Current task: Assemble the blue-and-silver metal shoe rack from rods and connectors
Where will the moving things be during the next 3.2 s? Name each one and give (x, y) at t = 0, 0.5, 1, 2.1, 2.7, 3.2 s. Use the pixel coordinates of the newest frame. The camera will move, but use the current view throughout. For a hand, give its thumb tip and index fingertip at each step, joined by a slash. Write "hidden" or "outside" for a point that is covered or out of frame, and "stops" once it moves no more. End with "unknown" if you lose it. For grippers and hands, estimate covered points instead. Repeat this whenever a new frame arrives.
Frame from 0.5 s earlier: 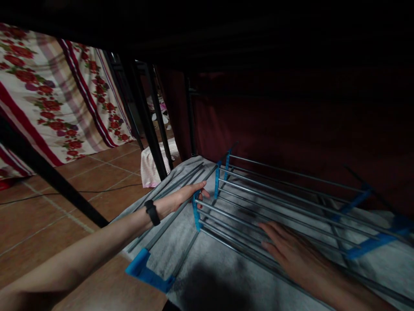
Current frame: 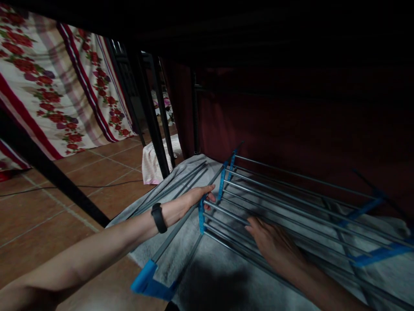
right hand: (249, 229)/(250, 234) (250, 229)/(252, 235) (245, 230)/(248, 231) (242, 226)/(245, 232) stops

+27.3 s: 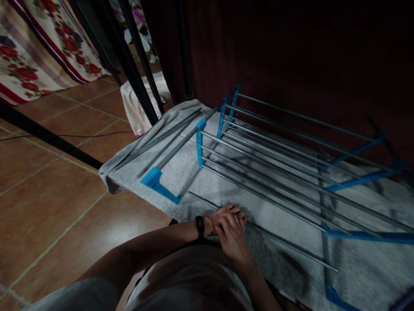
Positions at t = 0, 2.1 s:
silver metal rod: (256, 227) (247, 222)
right hand: (218, 225)/(216, 229) (217, 226)/(217, 213)

